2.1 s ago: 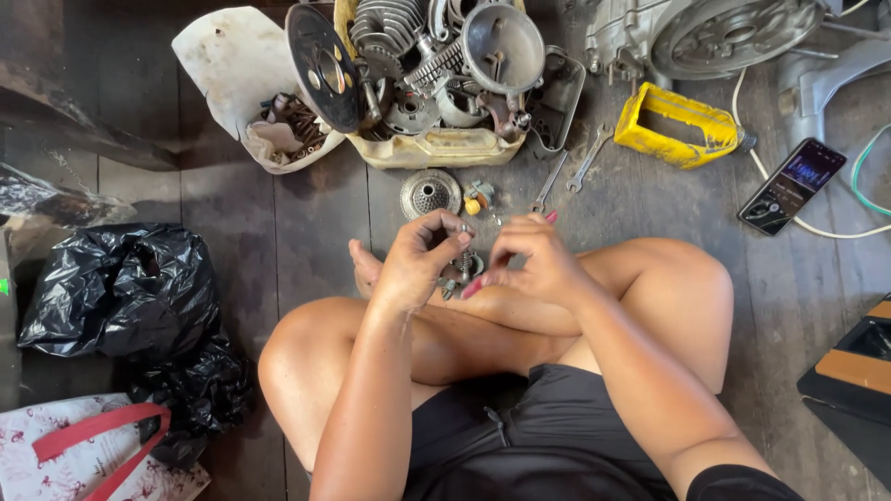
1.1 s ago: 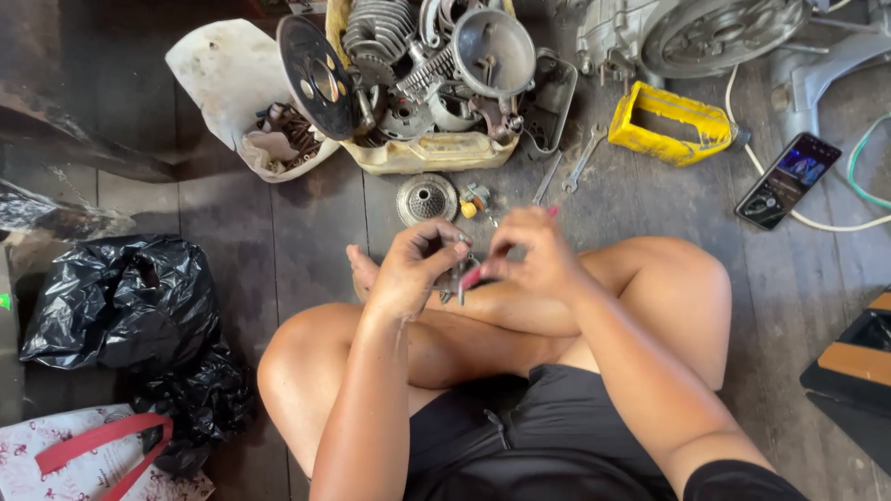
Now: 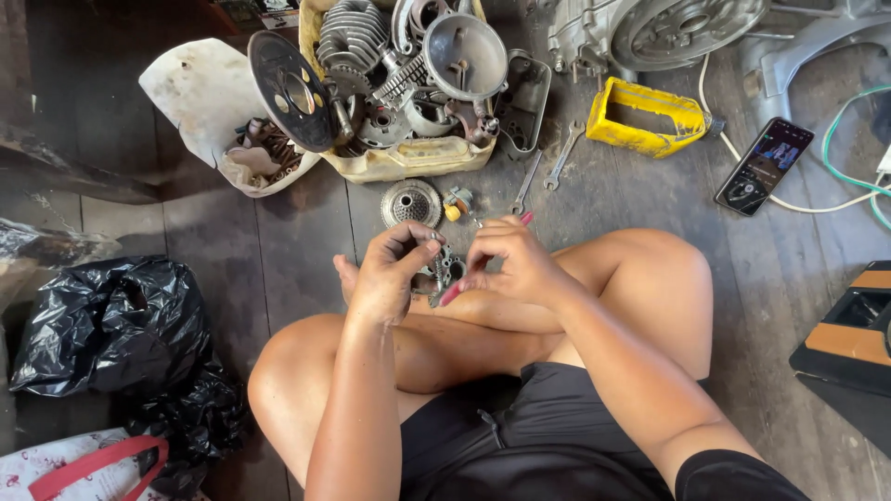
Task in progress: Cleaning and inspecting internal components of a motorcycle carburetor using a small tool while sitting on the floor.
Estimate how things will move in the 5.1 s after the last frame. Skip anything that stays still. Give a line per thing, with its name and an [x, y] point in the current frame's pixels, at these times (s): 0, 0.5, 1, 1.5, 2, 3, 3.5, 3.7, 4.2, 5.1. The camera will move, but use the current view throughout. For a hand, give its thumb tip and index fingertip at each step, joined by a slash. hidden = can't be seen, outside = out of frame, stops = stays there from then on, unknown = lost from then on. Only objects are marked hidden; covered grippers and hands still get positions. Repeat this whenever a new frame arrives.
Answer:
red toothbrush: [484, 260] [491, 249] [554, 262] [589, 342] [579, 339] [579, 321] [579, 301] [584, 291] [577, 304] [545, 312]
small metal carburetor screw with spring: [444, 266] [451, 273] [488, 306] [528, 339] [526, 344] [512, 337] [503, 333] [503, 330] [501, 332] [491, 324]
left hand: [440, 243]/[442, 241] [446, 245]/[448, 244] [490, 276]/[491, 273] [536, 321]/[537, 319] [533, 328]/[535, 322] [522, 317]/[522, 316] [512, 306]/[513, 306] [510, 305]/[511, 304] [510, 309]/[511, 308] [498, 295]/[499, 295]
right hand: [454, 284]/[474, 269] [458, 277]/[477, 264] [510, 300]/[533, 281] [547, 373]/[575, 348] [537, 376]/[570, 347] [525, 363]/[557, 330] [517, 350]/[547, 321] [526, 338]/[556, 309] [528, 344]/[556, 314] [496, 353]/[528, 318]

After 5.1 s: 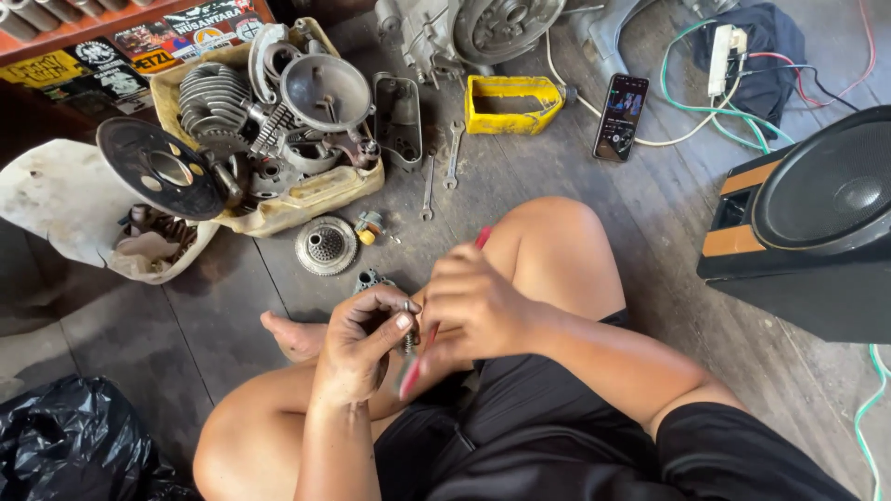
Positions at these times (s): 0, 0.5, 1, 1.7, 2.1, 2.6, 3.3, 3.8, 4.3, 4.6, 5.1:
red toothbrush: [444, 315] [416, 287] [425, 281] [425, 265] [417, 302] [418, 282] [438, 224] [429, 243] [411, 246] [419, 254] [408, 237]
small metal carburetor screw with spring: [411, 341] [382, 338] [385, 336] [386, 330] [387, 323] [389, 313] [380, 278] [375, 279] [390, 250] [378, 273] [369, 262]
left hand: [408, 311]/[411, 310] [372, 309]/[378, 305] [378, 309]/[381, 305] [376, 306]/[382, 299] [378, 298]/[383, 292] [381, 296]/[387, 286] [375, 289]/[384, 270] [384, 281]/[381, 267] [392, 266]/[390, 256] [383, 284]/[379, 273] [372, 268]/[371, 260]
right hand: [408, 371]/[433, 325] [375, 353]/[404, 313] [387, 345]/[410, 308] [395, 324]/[409, 291] [392, 343]/[412, 308] [382, 330]/[405, 296] [392, 246]/[417, 238] [389, 257]/[409, 254] [386, 255]/[399, 260] [386, 267]/[407, 263] [380, 247]/[398, 246]

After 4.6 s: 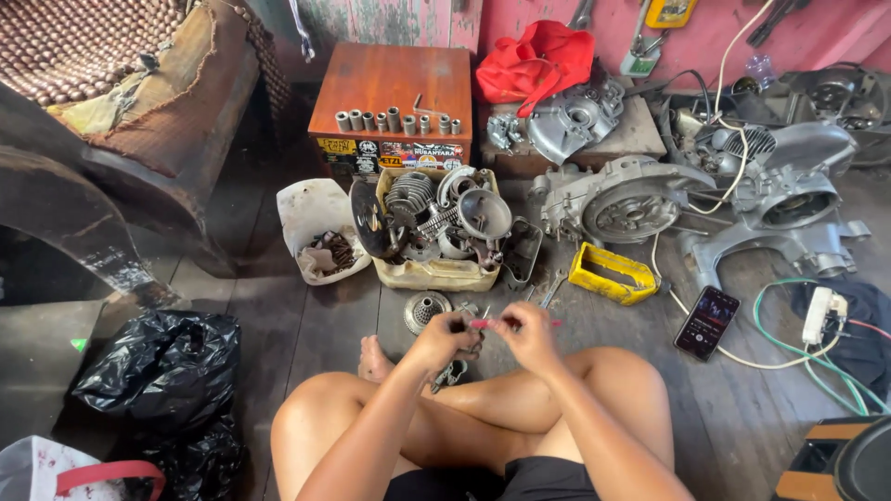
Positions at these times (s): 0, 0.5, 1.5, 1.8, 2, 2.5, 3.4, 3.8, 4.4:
red toothbrush: [515, 323] [510, 313] [506, 314] [502, 311] [514, 299] [512, 301] [515, 293] [498, 303] [494, 313]
small metal carburetor screw with spring: [479, 324] [473, 319] [472, 315] [467, 315] [466, 318] [472, 316] [468, 317] [465, 319] [470, 307]
left hand: [479, 332]/[478, 326] [474, 322]/[474, 319] [472, 322]/[474, 309] [464, 329]/[468, 310] [464, 329]/[468, 312] [468, 332]/[475, 306] [463, 329]/[469, 301] [462, 328]/[466, 292] [466, 323]/[470, 285]
right hand: [489, 319]/[503, 326] [488, 310]/[499, 317] [485, 316]/[496, 315] [477, 316]/[489, 314] [483, 305]/[497, 306] [486, 305]/[496, 304] [486, 295]/[499, 299] [471, 309]/[486, 308] [484, 304]/[492, 308]

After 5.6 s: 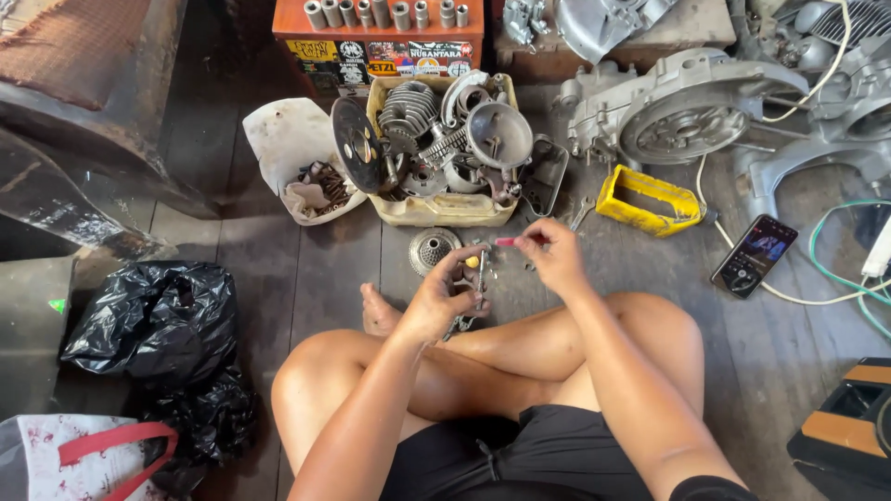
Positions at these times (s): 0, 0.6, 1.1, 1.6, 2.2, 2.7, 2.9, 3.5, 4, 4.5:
red toothbrush: [532, 242] [519, 266] [515, 265] [522, 267] [507, 284] [504, 288] [505, 276] [509, 269] [519, 262] [521, 267]
right hand: [511, 247]/[516, 253] [495, 269]/[507, 271] [492, 269]/[505, 271] [501, 271]/[511, 275] [488, 278]/[502, 281] [484, 282]/[499, 283] [487, 270]/[501, 276] [489, 276]/[504, 279] [495, 271]/[510, 273] [501, 271]/[516, 276]

